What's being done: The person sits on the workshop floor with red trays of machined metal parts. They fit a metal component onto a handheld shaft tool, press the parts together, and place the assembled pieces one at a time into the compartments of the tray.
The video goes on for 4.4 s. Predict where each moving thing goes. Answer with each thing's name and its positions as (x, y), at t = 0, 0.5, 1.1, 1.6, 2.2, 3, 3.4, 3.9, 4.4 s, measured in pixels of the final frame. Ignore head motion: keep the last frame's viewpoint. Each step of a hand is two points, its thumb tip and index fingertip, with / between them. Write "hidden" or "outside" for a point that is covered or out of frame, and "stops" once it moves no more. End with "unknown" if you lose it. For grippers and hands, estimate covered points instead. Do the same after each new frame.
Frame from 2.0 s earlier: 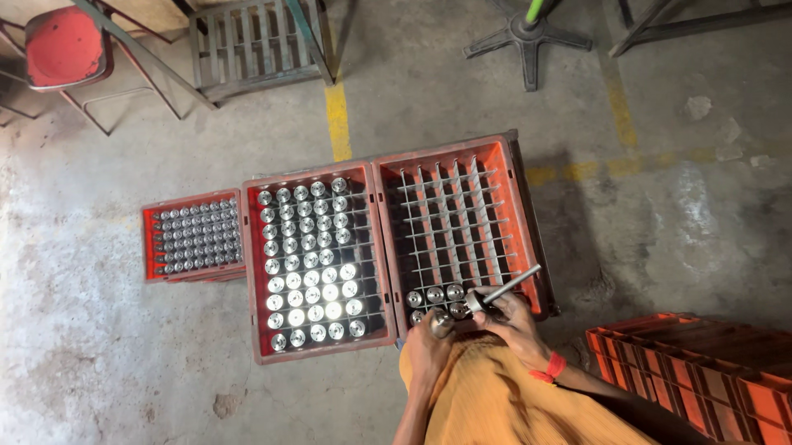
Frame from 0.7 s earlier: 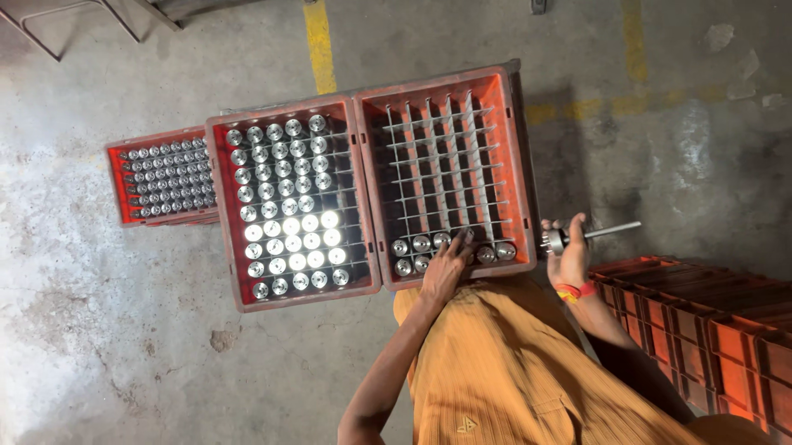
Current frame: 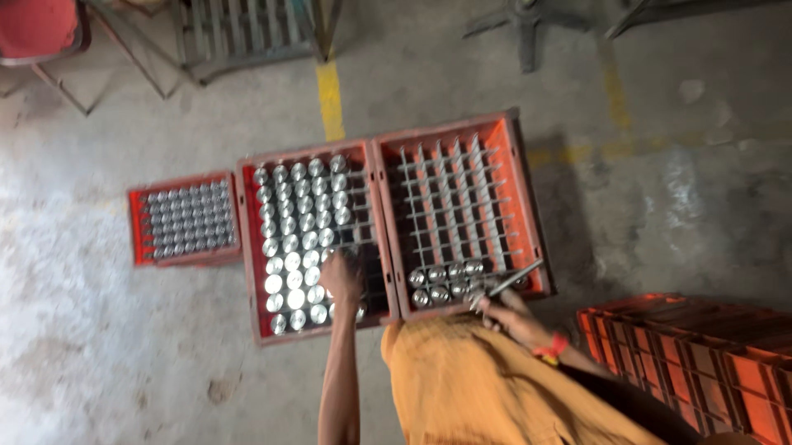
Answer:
metal shaft tool with pinned head: (507, 283) (500, 281) (513, 293) (581, 250) (565, 284) (489, 275) (503, 285) (586, 248) (576, 277)
machined steel part: (348, 255) (422, 302) (488, 316) (492, 273) (494, 264) stops
machined steel part: (349, 270) (349, 270) (349, 270) (349, 270) (349, 270) (424, 299) (476, 307) (498, 274) (514, 261)
left hand: (360, 263)/(342, 249) (442, 302)/(432, 299) (499, 326)/(488, 310) (487, 291)/(488, 263) (367, 291)/(344, 280) (444, 298)/(430, 299) (490, 317)/(471, 297) (485, 293)/(486, 261) (391, 297)/(388, 280)
right hand: (488, 306)/(479, 287) (475, 311)/(471, 281) (499, 326)/(487, 294) (548, 269)/(551, 247) (539, 301)/(539, 285) (470, 303)/(469, 280) (486, 315)/(483, 286) (557, 257)/(562, 242) (548, 286)/(551, 276)

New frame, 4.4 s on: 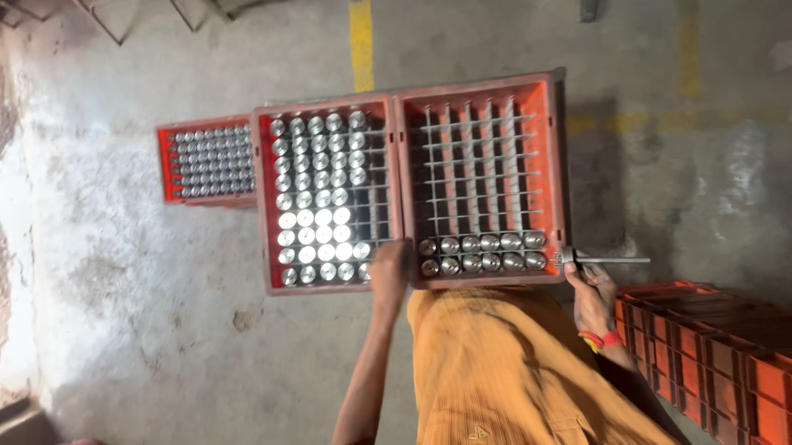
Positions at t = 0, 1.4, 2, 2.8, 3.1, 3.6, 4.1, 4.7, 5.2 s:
metal shaft tool with pinned head: (600, 260) (535, 253) (546, 266) (567, 248) (552, 259) (542, 252) (528, 251) (525, 275) (590, 253)
machined steel part: (361, 251) (492, 274) (506, 282) (429, 225) stops
machined steel part: (358, 176) (358, 176) (358, 176) (358, 176) (358, 176) (363, 178) (442, 281) (488, 296) (446, 229)
left hand: (404, 258)/(403, 241) (501, 283)/(493, 271) (516, 296)/(508, 277) (427, 240)/(433, 221) (389, 236)/(393, 218) (380, 176)/(355, 165) (465, 280)/(460, 278) (505, 307)/(497, 281) (438, 249)/(449, 220)
right hand: (568, 265)/(573, 255) (510, 280)/(509, 251) (519, 294)/(521, 264) (534, 266)/(539, 247) (523, 276)/(525, 258) (518, 277)/(519, 256) (504, 279)/(504, 258) (505, 309)/(501, 284) (552, 271)/(558, 248)

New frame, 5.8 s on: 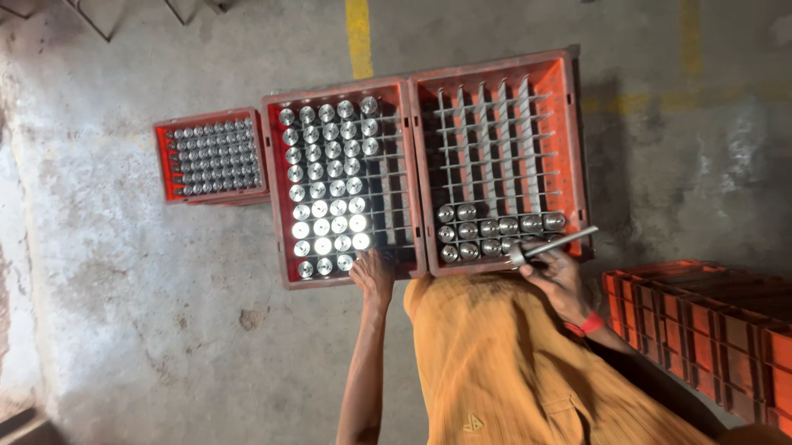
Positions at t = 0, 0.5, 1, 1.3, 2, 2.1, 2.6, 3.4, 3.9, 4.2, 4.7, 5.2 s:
metal shaft tool with pinned head: (552, 245) (549, 239) (544, 238) (586, 228) (564, 257) (565, 273) (629, 228) (585, 251) (553, 249) (546, 245) (529, 241) (602, 208)
machined steel part: (366, 260) (361, 268) (497, 264) (503, 249) (517, 285) (517, 292) (514, 256) (485, 209) stops
machined steel part: (370, 146) (370, 146) (370, 146) (370, 146) (370, 146) (370, 146) (370, 146) (370, 146) (373, 150) (415, 234) (497, 269) (505, 243)
left hand: (389, 261)/(376, 252) (365, 261)/(363, 250) (503, 275)/(490, 257) (507, 255)/(496, 244) (521, 312)/(525, 299) (521, 326)/(528, 316) (524, 280)/(518, 256) (369, 184)/(339, 166) (388, 155)/(361, 132) (418, 228)/(417, 221) (516, 278)/(498, 263) (513, 256)/(493, 224)
right hand: (522, 269)/(523, 247) (522, 266)/(522, 243) (517, 268)/(516, 244) (550, 254)/(551, 232) (544, 292)/(533, 264) (541, 310)/(531, 281) (583, 260)/(587, 235) (553, 280)/(553, 256) (528, 283)/(526, 259) (523, 272)/(524, 252) (511, 272)/(506, 247) (569, 235)/(571, 214)

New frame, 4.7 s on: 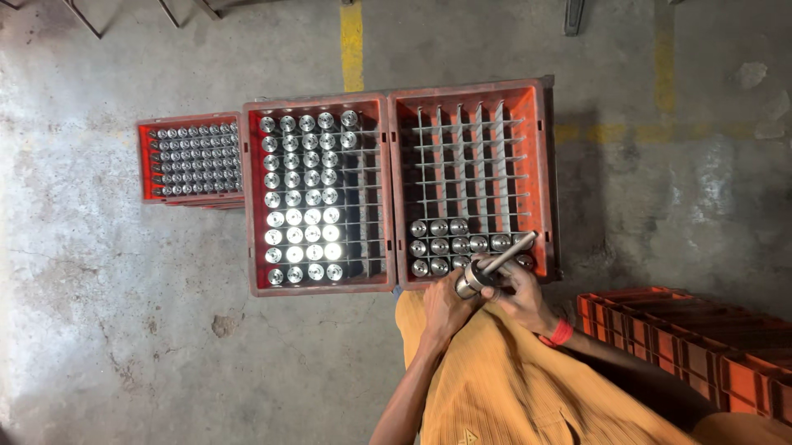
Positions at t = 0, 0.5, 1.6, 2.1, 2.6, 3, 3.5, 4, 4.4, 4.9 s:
metal shaft tool with pinned head: (501, 260) (573, 232) (545, 278) (514, 252) (516, 270) (613, 248) (580, 282) (557, 291) (538, 267) (502, 271)
machined steel part: (467, 286) (479, 260) (478, 224) stops
machined steel part: (349, 140) (349, 140) (346, 144) (436, 273) (482, 297) (496, 234) (498, 223) stops
machined steel part: (349, 119) (349, 119) (349, 119) (349, 119) (349, 119) (349, 119) (349, 119) (350, 123) (413, 249) (468, 290)
left hand: (487, 296)/(471, 280) (486, 274)/(469, 241) (365, 148)/(339, 140) (452, 277)/(445, 271) (497, 310)/(486, 288) (482, 251)/(487, 220) (393, 144)/(384, 141) (362, 128)/(341, 101) (419, 233)/(417, 234) (482, 302)/(473, 281)
right hand: (482, 290)/(479, 265) (541, 256)/(544, 236) (519, 299)/(521, 280) (489, 281)/(490, 258) (499, 306)/(492, 278) (573, 263)/(580, 244) (547, 296)/(551, 277) (525, 305)/(531, 288) (507, 288)/(512, 269) (481, 300)/(479, 275)

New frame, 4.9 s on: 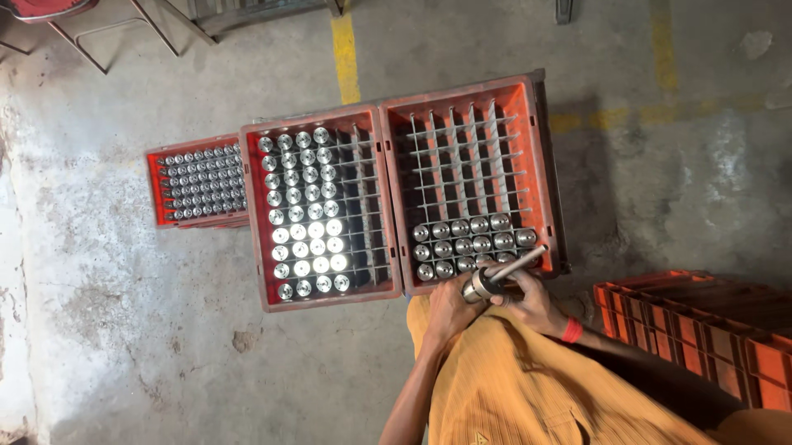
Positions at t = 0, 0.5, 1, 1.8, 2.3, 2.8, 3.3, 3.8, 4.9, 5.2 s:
metal shaft tool with pinned head: (510, 268) (618, 229) (607, 252) (554, 259) (524, 249) (551, 257) (588, 245) (543, 254) (526, 271) (584, 240)
machined steel part: (474, 290) (498, 241) (523, 219) stops
machined steel part: (342, 282) (342, 282) (342, 282) (305, 310) (466, 287) (490, 288) (419, 216) stops
machined steel part: (339, 262) (339, 262) (339, 262) (339, 262) (339, 262) (339, 262) (339, 262) (342, 261) (489, 291) (461, 262)
left hand: (492, 301)/(481, 280) (505, 256)/(491, 224) (440, 275)/(436, 255) (326, 304)/(309, 294) (488, 297)/(469, 283) (513, 309)/(500, 278) (418, 244)/(423, 215) (355, 271)/(341, 260) (506, 300)/(497, 277) (474, 268)/(457, 243)
right hand: (490, 299)/(487, 274) (581, 243)/(586, 224) (573, 267)/(579, 252) (525, 285)/(526, 265) (500, 282)/(497, 257) (528, 286)/(525, 264) (551, 266)/(555, 244) (516, 279)/(517, 258) (505, 301)/(500, 276) (550, 267)/(553, 241)

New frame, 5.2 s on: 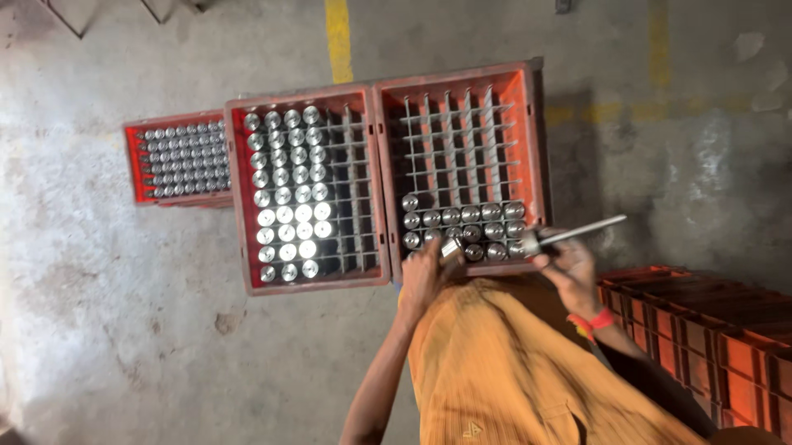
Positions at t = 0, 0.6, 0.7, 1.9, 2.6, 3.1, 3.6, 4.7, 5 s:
metal shaft tool with pinned head: (572, 234) (547, 253) (540, 253) (515, 250) (577, 232) (544, 251) (522, 249) (510, 255) (532, 262)
machined steel part: (450, 251) (429, 199) stops
machined steel part: (323, 229) (323, 229) (327, 228) (469, 275) (454, 205) (449, 197) stops
machined steel part: (322, 211) (322, 211) (322, 211) (322, 211) (322, 211) (322, 211) (321, 224) (475, 281) (493, 278)
left hand: (462, 258)/(446, 231) (388, 239)/(392, 218) (353, 241)/(337, 218) (488, 285)/(478, 264) (440, 222)/(452, 190) (356, 231)/(352, 204) (335, 228)/(314, 213) (490, 293)/(485, 273) (504, 292)/(505, 265)
right hand: (537, 259)/(541, 233) (518, 278)/(520, 255) (511, 279)/(513, 256) (490, 280)/(488, 256) (543, 251)/(549, 231) (515, 275)/(517, 254) (499, 274)/(500, 256) (490, 294)/(486, 264) (507, 296)/(496, 264)

